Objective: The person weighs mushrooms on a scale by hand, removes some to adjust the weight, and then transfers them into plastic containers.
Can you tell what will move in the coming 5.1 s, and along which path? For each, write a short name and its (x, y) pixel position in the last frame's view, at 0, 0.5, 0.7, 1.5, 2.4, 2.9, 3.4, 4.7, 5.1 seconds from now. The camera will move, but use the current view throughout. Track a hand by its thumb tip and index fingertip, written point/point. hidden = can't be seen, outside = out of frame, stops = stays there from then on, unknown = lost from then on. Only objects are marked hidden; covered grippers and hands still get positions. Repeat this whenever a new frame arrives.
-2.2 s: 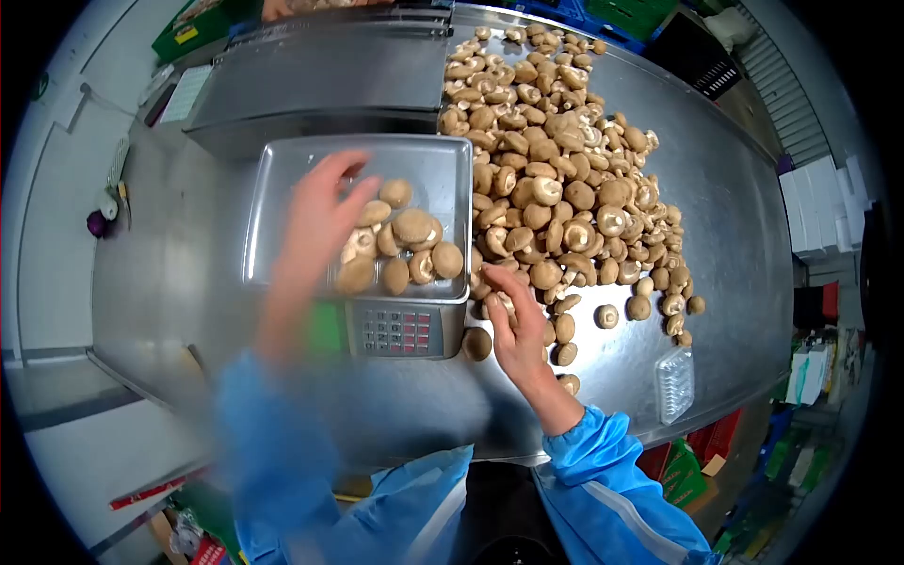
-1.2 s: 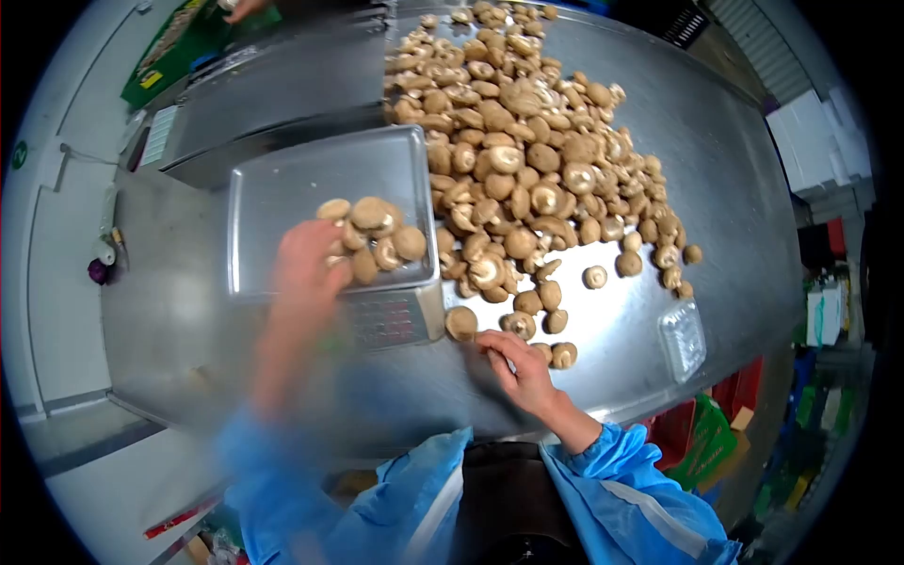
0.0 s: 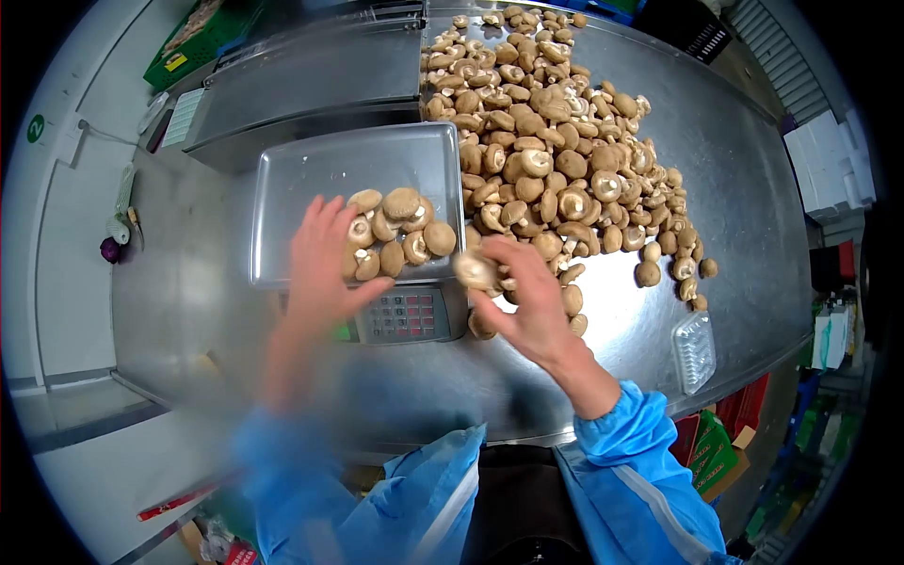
clear plastic tray: (694, 352) (694, 352) (694, 352) (694, 352) (694, 341) (698, 350) (715, 366) (607, 399) (607, 402)
small shiitake mushroom: (476, 270) (367, 232) (370, 226) (370, 226) (370, 226) hidden hidden hidden hidden
left hand: (375, 276)/(353, 206) (383, 272)/(352, 205) (341, 264)/(307, 210) (506, 399)/(492, 367) (530, 377)/(499, 364) (547, 389)/(533, 367) (580, 384)/(576, 355) (587, 420)/(587, 414) (593, 424)/(589, 422)
right hand: (477, 291)/(487, 252) (428, 269)/(419, 250) (530, 296)/(528, 284) (585, 370)/(596, 339) (689, 376)/(712, 343) (690, 385)/(719, 357) (685, 404)/(719, 372) (642, 406)/(630, 397) (637, 402)/(628, 401)

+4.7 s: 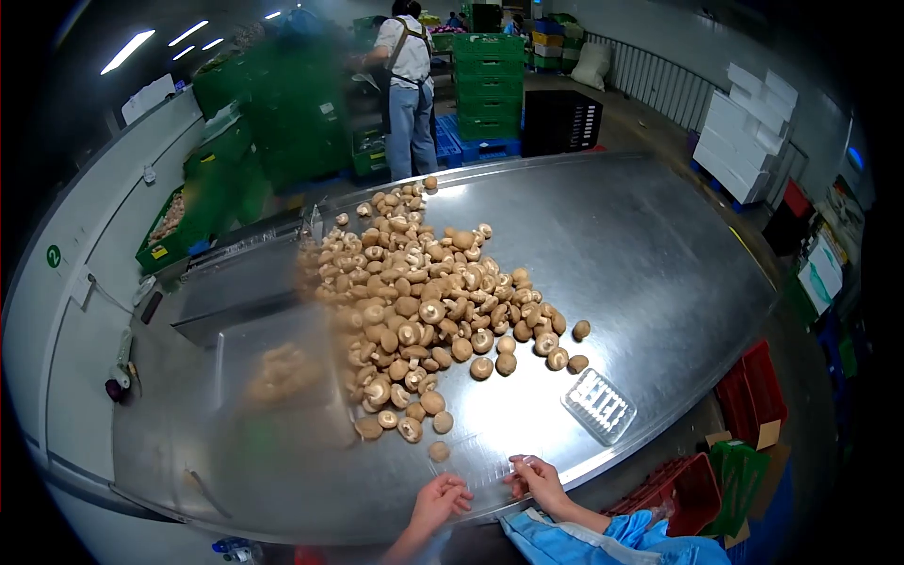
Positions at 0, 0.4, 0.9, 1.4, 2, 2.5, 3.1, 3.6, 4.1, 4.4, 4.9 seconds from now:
clear plastic tray: (477, 468) (486, 473) (483, 478) (483, 478) (483, 478) (488, 479) (520, 337) (519, 474) (465, 489) stops
left hand: (461, 487)/(464, 484) (468, 490)/(468, 490) (463, 491)/(455, 483) (463, 495)/(453, 486) (462, 495)/(451, 484) (462, 492)/(458, 485) (370, 466)/(372, 460) (333, 516)/(331, 512) (319, 515)/(320, 514) stops
right hand: (517, 465)/(509, 463) (528, 467)/(522, 469) (521, 473)/(521, 475) (520, 474)/(522, 475) (520, 476)/(522, 474) (526, 468)/(523, 467) (558, 355)/(545, 354) (553, 438)/(547, 446) (529, 463)/(523, 477) stops

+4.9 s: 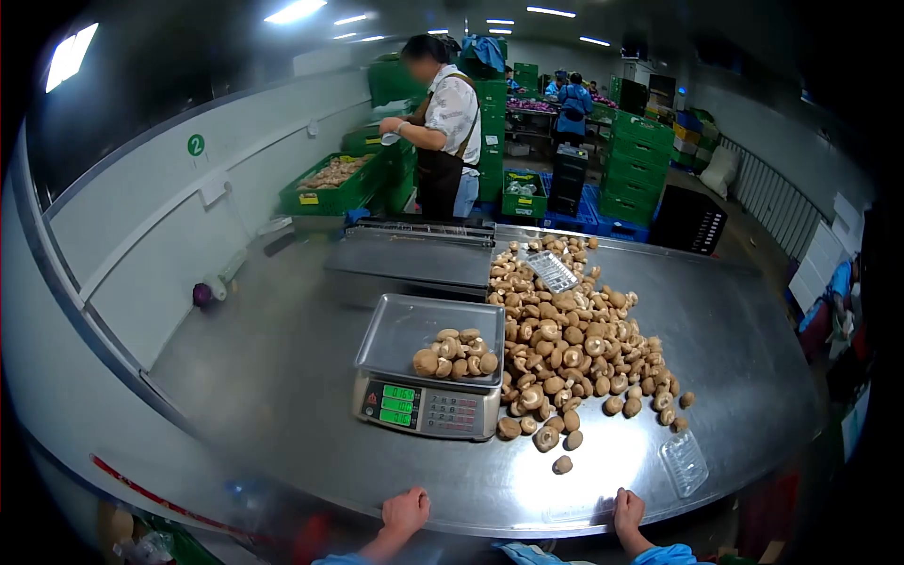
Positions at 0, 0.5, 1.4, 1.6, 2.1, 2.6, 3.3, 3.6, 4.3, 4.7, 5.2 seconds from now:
left hand: (424, 498)/(421, 497) (426, 498)/(422, 497) (425, 500)/(421, 494) (422, 495)/(418, 485) (414, 498)/(418, 482) (414, 501)/(419, 483) (417, 502)/(423, 489) (421, 501)/(423, 491) (421, 496)/(424, 491) (419, 495)/(423, 488) (510, 491)/(509, 494)

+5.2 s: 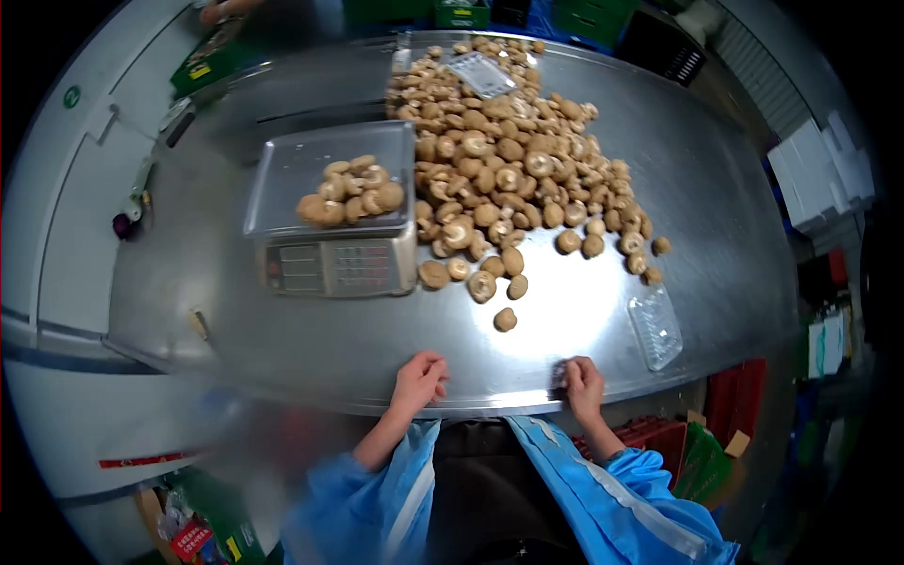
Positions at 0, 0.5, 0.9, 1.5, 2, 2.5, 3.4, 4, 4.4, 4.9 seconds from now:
clear plastic tray: (520, 370) (505, 367) (492, 351) (512, 367) stops
left hand: (441, 362)/(443, 363) (470, 376)/(470, 376) (467, 382)/(469, 373) (466, 381)/(469, 376) (458, 387)/(451, 378) (429, 387)/(437, 381) (366, 377)/(354, 375) (377, 394)/(371, 392) stops
right hand: (571, 364)/(566, 366) (548, 368)/(541, 370) (542, 348)/(536, 349) (557, 370)/(550, 365) (551, 373)/(550, 370) (550, 372)/(552, 372) (555, 372)/(558, 373) (562, 366)/(568, 362) (562, 364)/(570, 362) (568, 361)/(577, 362)

